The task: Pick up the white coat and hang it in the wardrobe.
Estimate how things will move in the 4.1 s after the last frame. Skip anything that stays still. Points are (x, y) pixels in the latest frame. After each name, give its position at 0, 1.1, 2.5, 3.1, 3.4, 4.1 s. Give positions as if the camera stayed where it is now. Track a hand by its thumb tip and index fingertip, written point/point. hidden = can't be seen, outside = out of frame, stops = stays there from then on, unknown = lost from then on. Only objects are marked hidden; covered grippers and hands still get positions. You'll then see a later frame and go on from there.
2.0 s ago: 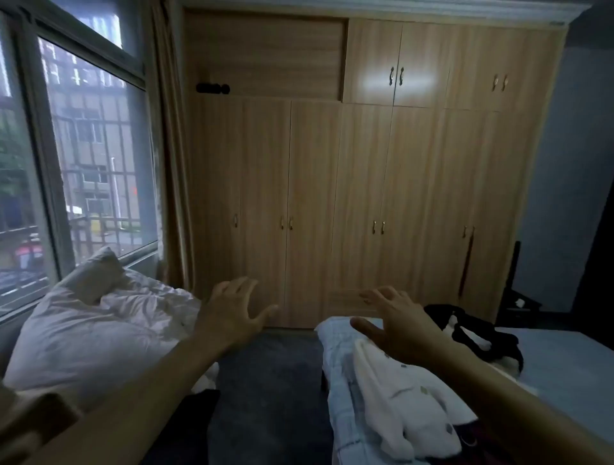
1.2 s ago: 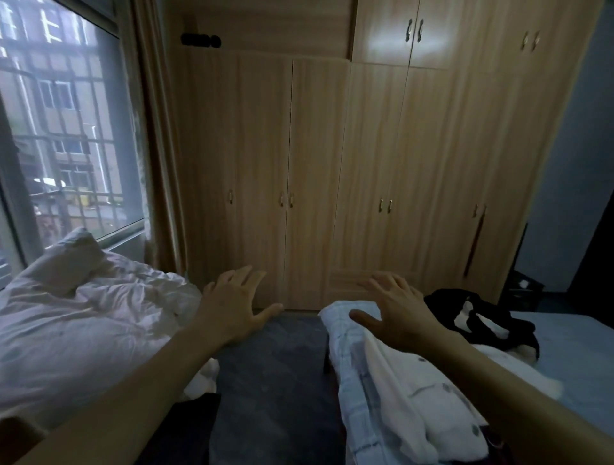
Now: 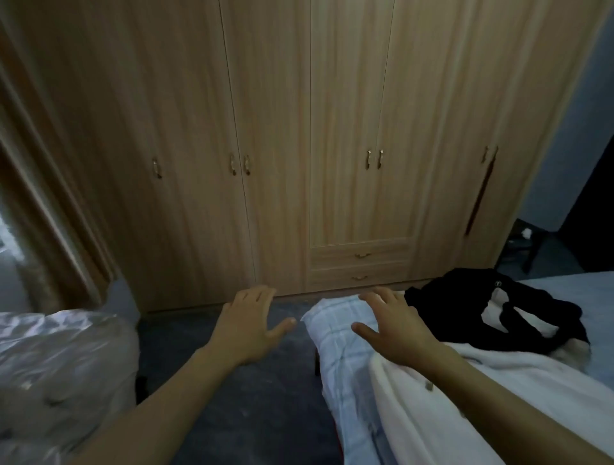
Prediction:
white coat on purple hanger: (499, 403) (499, 403) (499, 403) (480, 436) (487, 460) (483, 439)
left hand: (299, 319)/(274, 286) (370, 271)/(366, 263) (415, 285)/(427, 282) (416, 326)/(425, 327) (429, 341)/(434, 342) (454, 335)/(457, 328)
right hand: (351, 321)/(359, 290) (407, 278)/(422, 271) (406, 310)/(425, 320) (368, 333)/(391, 346) (379, 357)/(406, 360) (410, 343)/(420, 349)

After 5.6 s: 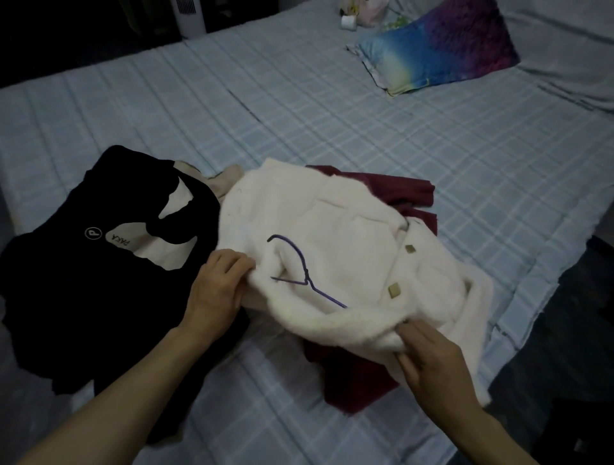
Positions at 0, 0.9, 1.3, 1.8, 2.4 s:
white coat on purple hanger: (350, 259) (381, 259) (401, 233) hidden hidden
left hand: (246, 277)/(250, 267) (307, 271)/(320, 238) (280, 217)/(291, 193) unknown
right hand: (398, 350)/(389, 332) (472, 337)/(461, 335) (554, 267)/(553, 253) unknown

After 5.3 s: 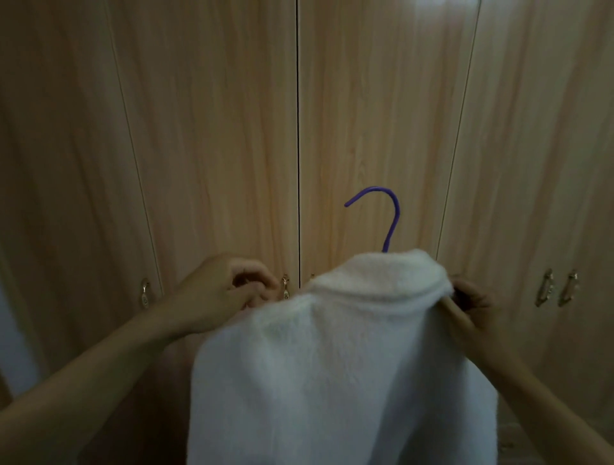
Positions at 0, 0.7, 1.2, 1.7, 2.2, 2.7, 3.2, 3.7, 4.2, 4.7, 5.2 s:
white coat on purple hanger: (345, 374) (345, 369) (306, 348) (300, 378) (294, 387) (309, 363) (257, 329) (258, 349) (268, 336) (260, 341) (283, 387)
wooden wardrobe door with brass handle: (374, 211) (374, 211) (374, 211) (374, 211) (374, 211) (374, 211) (374, 211) (374, 211) (374, 211) (372, 241) (408, 262)
left hand: (271, 288)/(285, 291) (294, 281)/(298, 279) (397, 305)/(375, 292) (319, 344)/(317, 311) (240, 342)/(276, 309) (210, 297)/(209, 280) (201, 276)/(204, 261) (224, 310)/(235, 284) (229, 306)/(234, 291) (223, 308)/(227, 298) (255, 328)/(270, 313)
right hand: (430, 290)/(430, 280) (437, 293)/(425, 276) (381, 289)/(377, 288) (314, 338)/(310, 337) (362, 312)/(344, 295) (354, 290)/(348, 285) (303, 263)/(301, 259) (307, 293)/(305, 289) (313, 285)/(309, 285) (293, 294)/(291, 269) (347, 351)/(342, 325)

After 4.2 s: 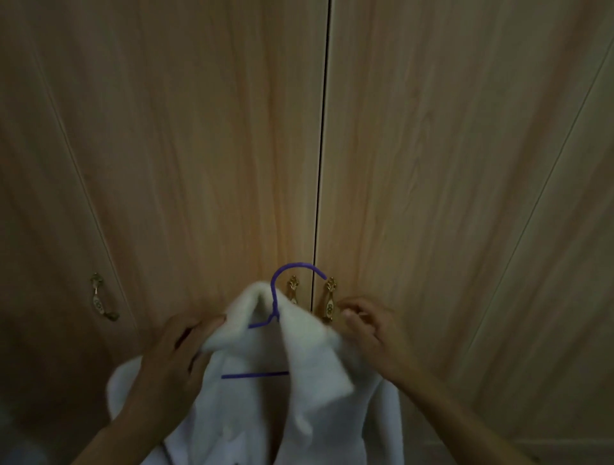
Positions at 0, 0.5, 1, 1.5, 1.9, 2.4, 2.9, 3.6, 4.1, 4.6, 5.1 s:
white coat on purple hanger: (269, 398) (256, 411) outside outside outside outside outside (400, 351) (415, 368) (426, 455) outside
wooden wardrobe door with brass handle: (417, 230) (416, 231) (495, 296) outside outside outside outside stops
wooden wardrobe door with brass handle: (206, 221) (206, 221) (206, 221) (206, 221) (206, 221) (206, 221) (206, 221) (206, 221) (171, 102) (166, 137) (89, 163)
left hand: (207, 346)/(217, 318) (195, 356)/(204, 333) (247, 397)/(273, 372) (420, 434)/(434, 412) (509, 444)/(503, 412) (541, 450)/(524, 406) (421, 392)/(431, 357) (355, 195)/(343, 174) (323, 199)/(319, 186) (322, 222)/(321, 192) (255, 301)/(252, 251)
right hand: (341, 313)/(334, 310) (305, 308)/(304, 272) (400, 438)/(389, 388) outside outside outside outside (505, 318)/(516, 302) (523, 322)/(542, 308) (547, 411)/(562, 393) outside

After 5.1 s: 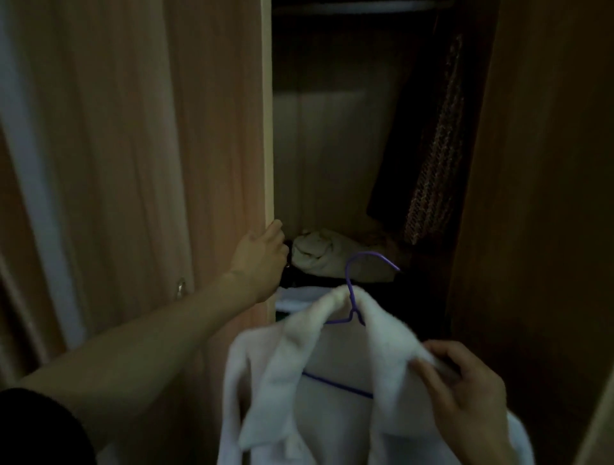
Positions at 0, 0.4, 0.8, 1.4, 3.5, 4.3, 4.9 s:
white coat on purple hanger: (355, 403) (258, 427) (139, 427) (59, 425) (265, 190) (262, 157) (240, 132)
wooden wardrobe door with brass handle: (225, 206) (171, 200) (125, 172) (120, 176) (94, 67) stops
left hand: (280, 264)/(280, 245) (177, 295)/(195, 266) (68, 292)/(101, 259) outside/(46, 271) (214, 125)/(215, 104) (243, 100)/(246, 90) (230, 87)/(236, 72)
right hand: (410, 367)/(417, 355) (330, 355)/(333, 351) (244, 347)/(244, 331) (199, 341)/(197, 336) (304, 138)/(312, 122) (290, 109)/(297, 103) (267, 89)/(274, 84)

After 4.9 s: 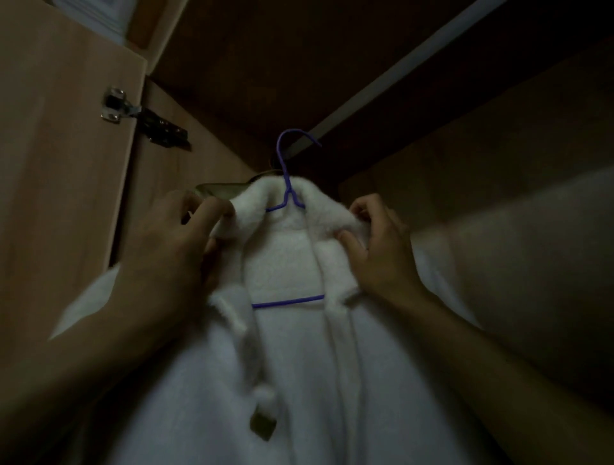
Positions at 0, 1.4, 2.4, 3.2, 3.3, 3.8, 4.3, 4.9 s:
white coat on purple hanger: (288, 345) (280, 308) (283, 382) (274, 442) (260, 447) outside stops
left hand: (220, 250)/(227, 214) (282, 251)/(269, 203) (277, 396)/(275, 327) outside/(292, 421) outside/(298, 422) outside unknown
right hand: (337, 232)/(348, 213) (315, 251)/(325, 226) (340, 403)/(344, 365) (384, 429)/(387, 406) (391, 441)/(392, 415) outside unknown

